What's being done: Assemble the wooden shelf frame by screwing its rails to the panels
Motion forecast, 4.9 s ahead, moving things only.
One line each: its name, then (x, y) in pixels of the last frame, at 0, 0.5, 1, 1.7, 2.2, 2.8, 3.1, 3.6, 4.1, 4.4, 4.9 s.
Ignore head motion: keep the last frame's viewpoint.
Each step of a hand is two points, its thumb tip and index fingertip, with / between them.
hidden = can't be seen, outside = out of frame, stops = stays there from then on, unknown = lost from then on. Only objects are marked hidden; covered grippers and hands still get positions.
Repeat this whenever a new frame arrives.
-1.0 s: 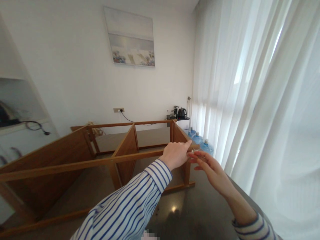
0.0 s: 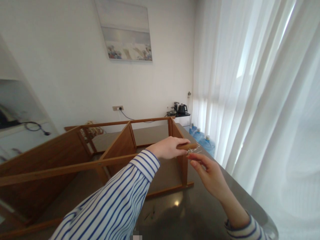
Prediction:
left hand: (189, 152)/(191, 144) (188, 153)/(192, 145) (188, 153)/(191, 145) (187, 161)/(185, 159) (190, 157)/(181, 156) (188, 159)/(185, 158) (187, 159)/(185, 159) (188, 160)/(186, 159) stops
right hand: (192, 163)/(188, 156) (193, 161)/(190, 156) (196, 159)/(191, 156) (199, 158)/(196, 157) (199, 159)/(196, 158) (198, 164)/(193, 155) (198, 167)/(192, 155) (199, 167)/(194, 159) (196, 163)/(194, 160) (198, 161)/(195, 158) (195, 166)/(191, 152)

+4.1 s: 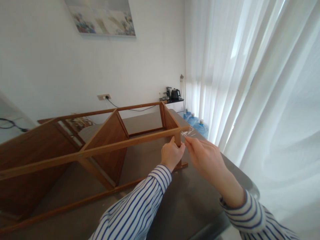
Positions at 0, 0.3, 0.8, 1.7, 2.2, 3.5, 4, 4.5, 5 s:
right hand: (188, 145)/(186, 142) (190, 143)/(187, 140) (187, 148)/(182, 134) (186, 140)/(182, 137) (191, 134)/(185, 135) (190, 145)/(186, 139) (186, 143)/(184, 141) (188, 149)/(183, 140) (187, 144)/(182, 140)

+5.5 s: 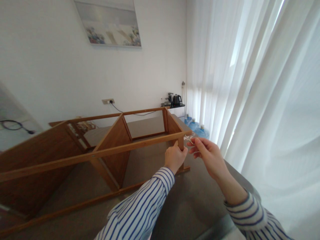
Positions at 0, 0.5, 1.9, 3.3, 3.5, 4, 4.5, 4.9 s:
right hand: (196, 140)/(191, 141) (196, 150)/(192, 142) (191, 150)/(186, 143) (194, 142)/(192, 140) (194, 149)/(190, 144) (193, 148)/(190, 142) (190, 142)/(189, 141) (189, 150)/(186, 141)

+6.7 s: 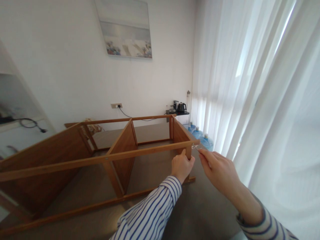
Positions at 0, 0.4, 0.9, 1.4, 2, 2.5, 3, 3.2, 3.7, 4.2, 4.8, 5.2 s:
left hand: (190, 156)/(188, 155) (193, 157)/(188, 154) (191, 156)/(188, 155) (190, 156)/(188, 154) (191, 157)/(188, 154) (190, 156)/(188, 155) (190, 156)/(188, 155) (190, 156)/(188, 156) (193, 160)/(186, 159) (191, 154)/(193, 138) (195, 148)/(193, 144) (195, 149)/(193, 144)
right hand: (202, 158)/(198, 152) (199, 151)/(196, 150) (197, 158)/(194, 149) (198, 157)/(195, 152) (204, 148)/(201, 146) (201, 160)/(196, 151) (205, 155)/(198, 148) (203, 154)/(198, 151) (200, 155)/(198, 151) stops

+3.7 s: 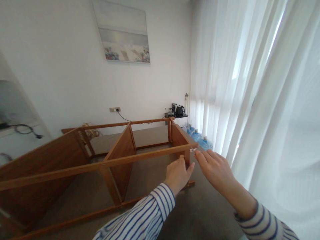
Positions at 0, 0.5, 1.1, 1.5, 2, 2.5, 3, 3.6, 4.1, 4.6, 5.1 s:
left hand: (192, 164)/(185, 163) (190, 158)/(192, 141) (193, 152)/(192, 148) stops

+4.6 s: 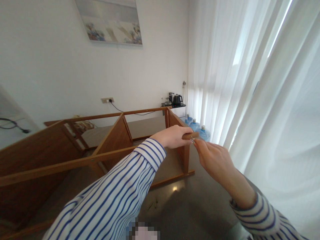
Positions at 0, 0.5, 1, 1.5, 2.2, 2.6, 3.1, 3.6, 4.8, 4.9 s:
wooden shelf frame: (114, 148) (112, 149) (112, 152) (102, 163) (108, 160) (110, 159) (121, 154) stops
small metal hex key: (193, 141) (192, 140) hidden hidden (180, 199) (180, 199) hidden hidden hidden hidden
left hand: (194, 143)/(192, 138) (194, 143)/(192, 139) (193, 144)/(191, 134) (134, 206)/(136, 201) (98, 219)/(103, 204) (105, 209)/(105, 211) (114, 205)/(113, 207) (114, 206)/(113, 207) (16, 220)/(11, 223) (16, 221)/(11, 224)
right hand: (197, 146)/(196, 145) (197, 147)/(195, 146) (198, 167)/(197, 165) (188, 209)/(182, 208) (187, 189)/(186, 184) (187, 175)/(188, 175) (142, 218)/(146, 217) (145, 215)/(146, 218) (149, 188)/(150, 191) (150, 187)/(151, 189)

